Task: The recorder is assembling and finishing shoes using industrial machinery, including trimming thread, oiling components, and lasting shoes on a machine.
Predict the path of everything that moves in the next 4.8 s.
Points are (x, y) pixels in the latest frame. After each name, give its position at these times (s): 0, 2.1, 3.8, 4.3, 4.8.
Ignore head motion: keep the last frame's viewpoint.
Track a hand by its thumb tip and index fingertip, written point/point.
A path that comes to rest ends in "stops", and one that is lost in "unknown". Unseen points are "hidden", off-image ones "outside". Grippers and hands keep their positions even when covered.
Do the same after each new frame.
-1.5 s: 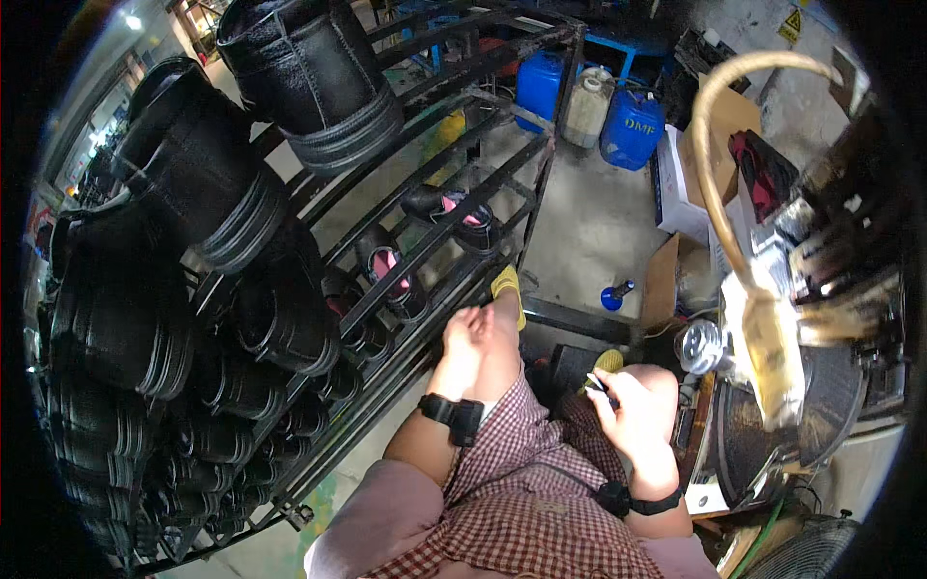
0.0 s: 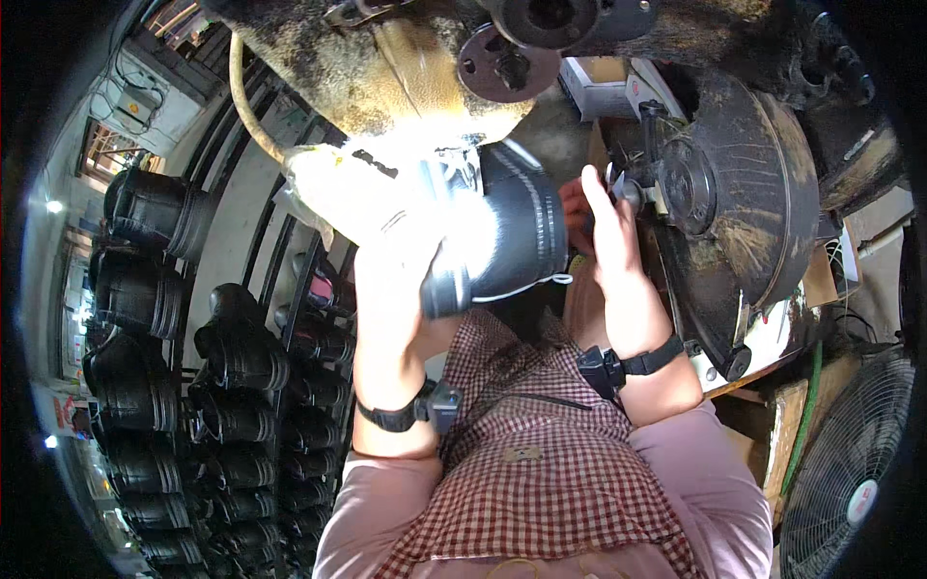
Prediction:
black leather shoe: (492, 229) (498, 257) (531, 288) (520, 283) (491, 234)
left hand: (432, 235)/(426, 192) (487, 328)/(448, 236) (463, 265)/(441, 202) (469, 313)/(449, 239) (435, 224)/(411, 161)
right hand: (586, 167)/(565, 193) (593, 215)/(583, 193) (573, 283)/(557, 229) (609, 257)/(572, 231) (582, 268)/(558, 221)

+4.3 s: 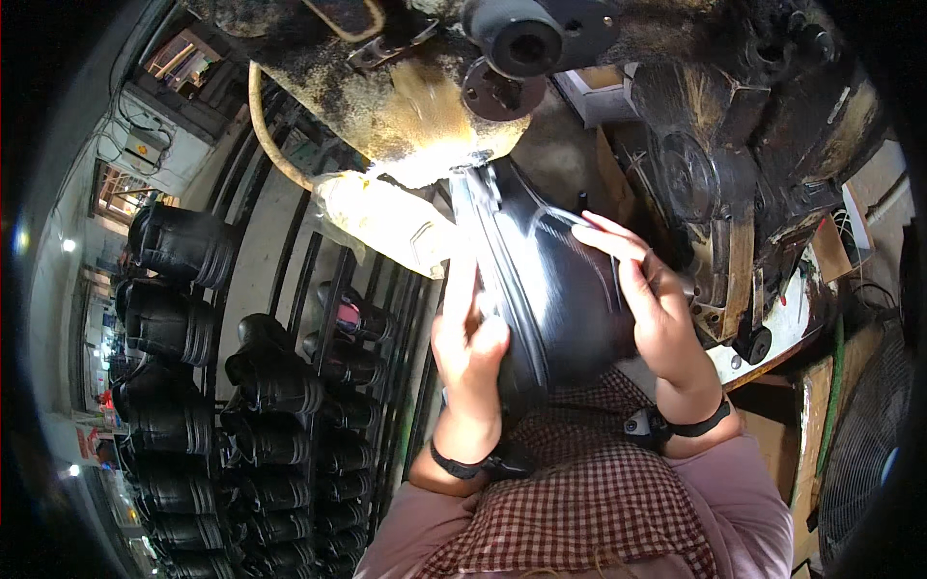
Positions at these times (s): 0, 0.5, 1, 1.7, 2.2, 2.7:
black leather shoe: (543, 289) (512, 244) (521, 232) (413, 296) (458, 267) (377, 280)
small thread snips: hidden hidden hidden hidden (537, 287) (497, 294)
left hand: (496, 321)/(472, 253) (458, 239)/(429, 181) (454, 235)/(448, 194) (398, 350)/(372, 294) (416, 287)/(437, 270) (423, 325)/(438, 314)
right hand: (625, 255)/(588, 234) (600, 269)/(574, 226) (637, 291)/(624, 274) (483, 298)/(492, 287) (531, 296)/(527, 278) (487, 306)/(485, 283)

